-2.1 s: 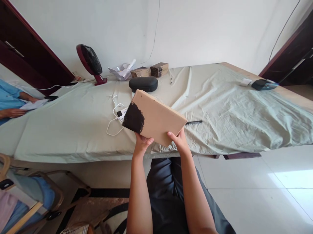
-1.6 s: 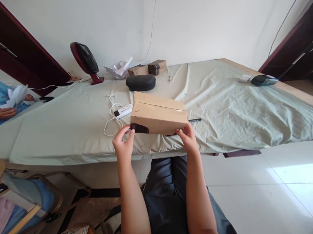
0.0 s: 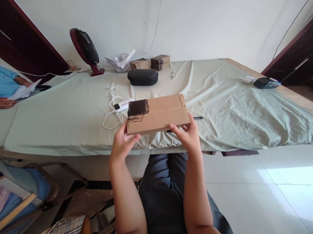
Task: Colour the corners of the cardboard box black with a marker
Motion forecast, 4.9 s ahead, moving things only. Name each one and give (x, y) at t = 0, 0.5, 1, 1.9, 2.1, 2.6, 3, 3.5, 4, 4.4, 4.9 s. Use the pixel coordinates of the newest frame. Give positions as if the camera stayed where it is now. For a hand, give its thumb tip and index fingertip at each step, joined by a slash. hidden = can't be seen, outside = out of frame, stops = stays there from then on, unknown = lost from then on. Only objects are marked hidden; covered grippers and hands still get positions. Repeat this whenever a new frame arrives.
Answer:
cardboard box with blackened corner: (158, 114) (164, 111) (166, 114) (163, 108) (163, 117) (167, 119) (161, 118) (155, 113) (150, 112) (147, 115) (145, 117)
left hand: (140, 131)/(136, 118) (144, 133)/(138, 118) (143, 128)/(137, 116) (142, 134)/(135, 117) (141, 130)/(135, 117) (137, 132)/(139, 117) (137, 127)/(137, 115) (149, 131)/(141, 109) (134, 130)/(149, 117) (133, 129)/(150, 118) (138, 136)/(118, 113)
right hand: (169, 125)/(180, 109) (193, 115)/(187, 110) (186, 123)/(186, 108) (189, 117)/(192, 106) (183, 125)/(186, 109) (188, 121)/(187, 112) (191, 118)/(184, 117) (179, 121)/(176, 118) (174, 120)/(167, 121) (169, 123)/(169, 119) (166, 124)/(162, 122)

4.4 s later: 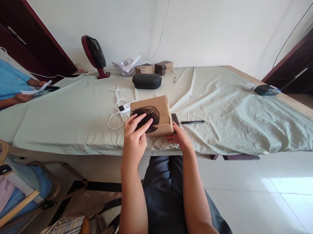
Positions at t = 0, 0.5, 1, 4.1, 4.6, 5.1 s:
cardboard box with blackened corner: (152, 116) (150, 119) (150, 119) hidden hidden (131, 115)
black smartphone: (175, 119) (175, 119) (174, 123) (154, 130) (162, 127) (171, 123)
left hand: (140, 129)/(155, 119) (144, 136)/(126, 114) (151, 135)/(144, 126) unknown
right hand: (172, 125)/(171, 122) (169, 126)/(165, 124) (171, 131)/(182, 123) (164, 121)/(144, 122) (170, 120)/(158, 120) (179, 118)/(166, 117)

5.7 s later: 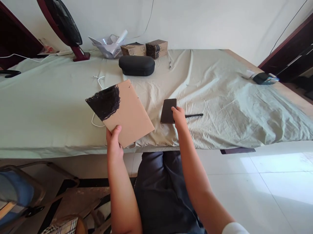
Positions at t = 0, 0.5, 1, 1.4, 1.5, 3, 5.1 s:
cardboard box with blackened corner: (121, 112) (127, 114) (135, 109) (137, 110) (139, 111) (159, 115) (150, 113)
black smartphone: (169, 110) (167, 103) (169, 103) stops
black marker pen: (193, 115) (193, 115) (193, 115) (193, 118) (194, 121) hidden (198, 125)
left hand: (121, 124)/(116, 120) (124, 126)/(119, 119) (139, 126)/(130, 117) (134, 125)/(131, 120) (136, 125)/(133, 120) (128, 134)/(134, 129) unknown
right hand: (170, 107)/(170, 110) (170, 100)/(172, 95) (181, 113)/(177, 105) (190, 124)/(184, 116) (190, 124)/(184, 118) (196, 128)/(195, 103) (173, 127)/(173, 112)

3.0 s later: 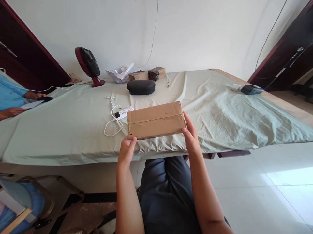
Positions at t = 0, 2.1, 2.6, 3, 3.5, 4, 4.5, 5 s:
cardboard box with blackened corner: (156, 121) (151, 121) (145, 129) (147, 129) (147, 130) (144, 130) stops
black marker pen: hidden (188, 129) (182, 131) (182, 128) (176, 125) (178, 124) (180, 123) (181, 122)
black marker cap: hidden hidden (174, 130) (176, 126) (170, 125) (165, 128) stops
right hand: (182, 127)/(181, 111) (169, 131)/(169, 120) (181, 132)/(179, 131) (180, 128)/(178, 127) (176, 126)/(176, 126) (183, 126)/(179, 114) (179, 126)/(175, 117) (177, 126)/(173, 121)

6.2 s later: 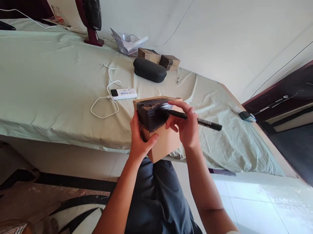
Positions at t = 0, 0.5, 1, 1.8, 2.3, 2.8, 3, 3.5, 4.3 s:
cardboard box with blackened corner: (157, 127) (162, 125) (162, 124) (165, 119) (163, 120) (161, 119) (162, 119) (162, 120) (158, 121)
black marker pen: (195, 120) (184, 153) (187, 152) (184, 169) (205, 119) (220, 125) (212, 130) (203, 147) (200, 172)
left hand: (157, 134)/(135, 111) (163, 138)/(139, 113) (164, 138)/(140, 113) (167, 139)/(159, 122) (162, 142)/(155, 124) (159, 141)/(144, 121) (159, 142)/(145, 123) (160, 143)/(144, 123) (158, 144)/(140, 121)
right hand: (189, 107)/(171, 107) (169, 135)/(167, 135) (176, 137)/(176, 136) (169, 141)/(166, 143) (183, 113)/(184, 118) (199, 119)/(199, 124) (197, 121)/(196, 125) (193, 131)/(192, 133) (192, 154)/(185, 151)

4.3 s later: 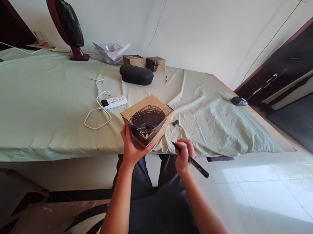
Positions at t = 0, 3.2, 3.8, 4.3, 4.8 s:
black marker pen: (191, 161) (178, 132) (178, 132) (176, 134) (188, 185)
left hand: (152, 143)/(129, 124) (115, 199)/(113, 198) (141, 178)/(143, 177) (137, 185)/(140, 182) (135, 199)/(138, 194)
right hand: (182, 146)/(176, 144) (177, 132)/(176, 124) (176, 132)/(175, 124) (177, 133)/(173, 127) (180, 174)/(181, 165)

